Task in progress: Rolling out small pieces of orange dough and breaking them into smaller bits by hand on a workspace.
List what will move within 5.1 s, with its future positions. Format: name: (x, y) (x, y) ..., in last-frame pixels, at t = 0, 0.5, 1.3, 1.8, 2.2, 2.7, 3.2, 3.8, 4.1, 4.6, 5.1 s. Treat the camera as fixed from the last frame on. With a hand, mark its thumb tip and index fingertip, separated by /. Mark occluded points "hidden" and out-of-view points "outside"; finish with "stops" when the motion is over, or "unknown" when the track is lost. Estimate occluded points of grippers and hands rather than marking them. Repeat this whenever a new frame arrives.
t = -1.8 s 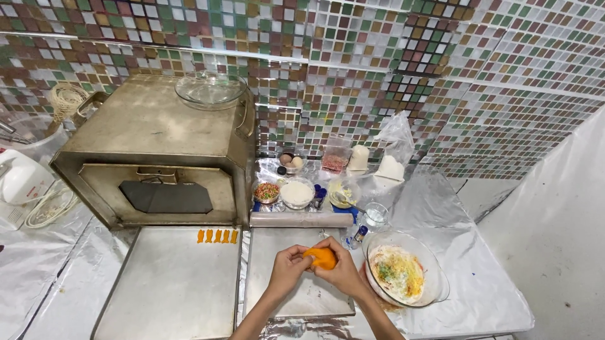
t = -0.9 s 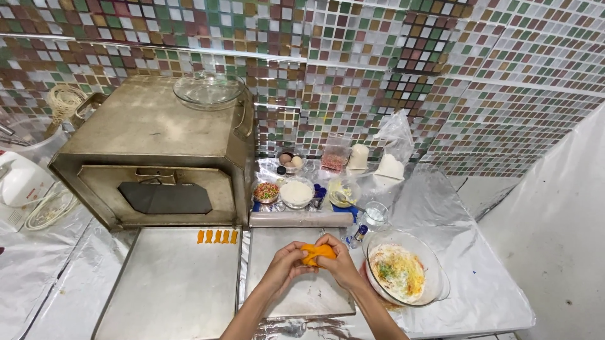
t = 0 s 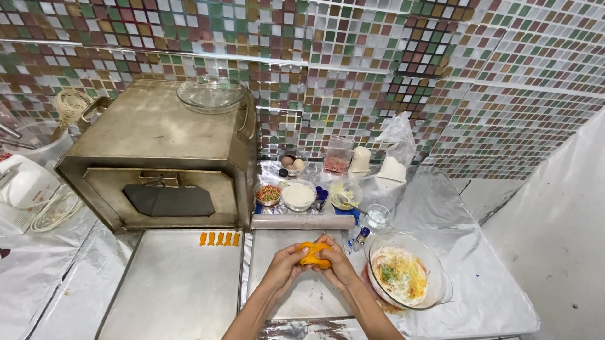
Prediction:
large lump of orange dough: (315, 254) (317, 252) (376, 243) (397, 267) (397, 261) (405, 273) stops
left hand: (309, 250)/(313, 248) (307, 248)/(311, 243) (282, 249)/(282, 241) (279, 250)/(291, 246) (289, 259)/(295, 248) (290, 257)/(289, 261) (280, 248)/(284, 258) (265, 238)/(277, 259) (290, 250)/(294, 244) stops
right hand: (316, 253)/(318, 247) (322, 252)/(324, 242) (373, 241)/(375, 236) (393, 275)/(393, 262) (394, 268)/(393, 249) (341, 241)/(338, 240) (335, 241)/(339, 240) (355, 248)/(357, 244) (353, 245)/(355, 242) (337, 249)/(344, 245) (327, 279)/(337, 253)

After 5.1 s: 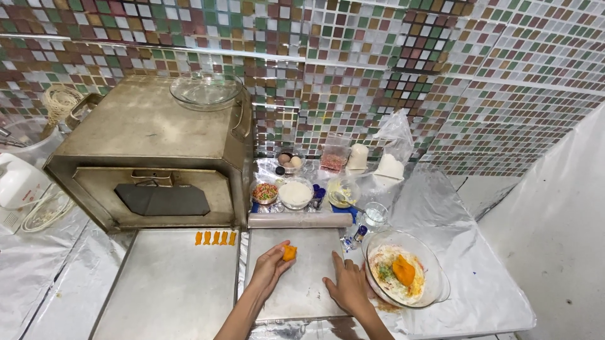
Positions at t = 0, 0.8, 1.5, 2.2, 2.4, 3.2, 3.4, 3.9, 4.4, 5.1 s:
small piece of orange dough: (288, 252) (299, 257) (297, 262) (293, 255) (294, 257) (294, 255) (294, 254) (295, 256) (294, 257) (292, 251)
left hand: (283, 250)/(289, 242) (298, 254)/(297, 244) (300, 258)/(301, 256) (295, 258)/(294, 251) (294, 256)/(294, 252) (294, 255)/(297, 257) (296, 254)/(297, 254) (290, 251)/(294, 253) (288, 253)/(287, 249) (296, 257)/(289, 240)
right hand: (324, 278)/(335, 251) (304, 256)/(304, 248) (299, 253)/(297, 252) (295, 261)/(295, 257) (299, 261)/(299, 260) (299, 256)/(300, 259) (299, 254)/(298, 250) (298, 251)/(299, 257) (304, 248)/(301, 249) (308, 236)/(307, 213)

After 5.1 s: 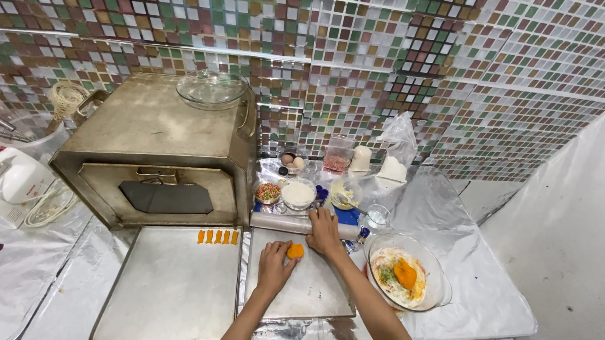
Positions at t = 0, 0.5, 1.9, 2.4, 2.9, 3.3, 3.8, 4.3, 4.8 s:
grey rolling pin: (304, 226) (305, 243) (302, 244) (302, 245) (303, 251) (302, 259) (304, 267) (304, 257) (301, 247)
left hand: (298, 257)/(292, 241) (279, 236)/(278, 229) (287, 230)/(278, 223) (287, 231)/(278, 221) (285, 245)/(276, 225) (285, 270)/(275, 244) (287, 283)/(276, 257) (288, 256)/(276, 235) (286, 237)/(276, 226)
right hand: (311, 237)/(310, 214) (318, 252)/(309, 235) (304, 237)/(308, 226) (305, 231)/(310, 224) (304, 244)/(312, 229) (302, 269)/(311, 245) (306, 283)/(314, 255) (303, 256)/(311, 235) (302, 236)/(308, 226)

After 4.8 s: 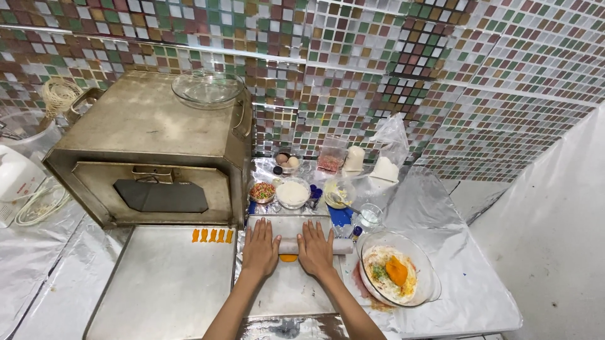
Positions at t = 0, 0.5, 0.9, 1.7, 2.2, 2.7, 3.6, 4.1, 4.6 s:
grey rolling pin: (296, 246) (295, 239) (296, 236) (295, 246) (296, 250) (297, 262) (298, 255) (296, 246) (295, 238)
left hand: (281, 236)/(270, 224) (280, 223)/(270, 215) (279, 220)/(273, 216) (280, 239)/(272, 220) (280, 256)/(271, 232) (280, 279)/(271, 253) (285, 263)/(271, 240) (283, 242)/(270, 224) (282, 223)/(270, 214)
right hand: (297, 234)/(303, 224) (296, 221)/(299, 219) (297, 220)/(300, 221) (296, 237)/(302, 221) (294, 254)/(304, 230) (297, 278)/(306, 250) (294, 262)/(303, 237) (294, 241)/(302, 222) (296, 225)/(297, 214)

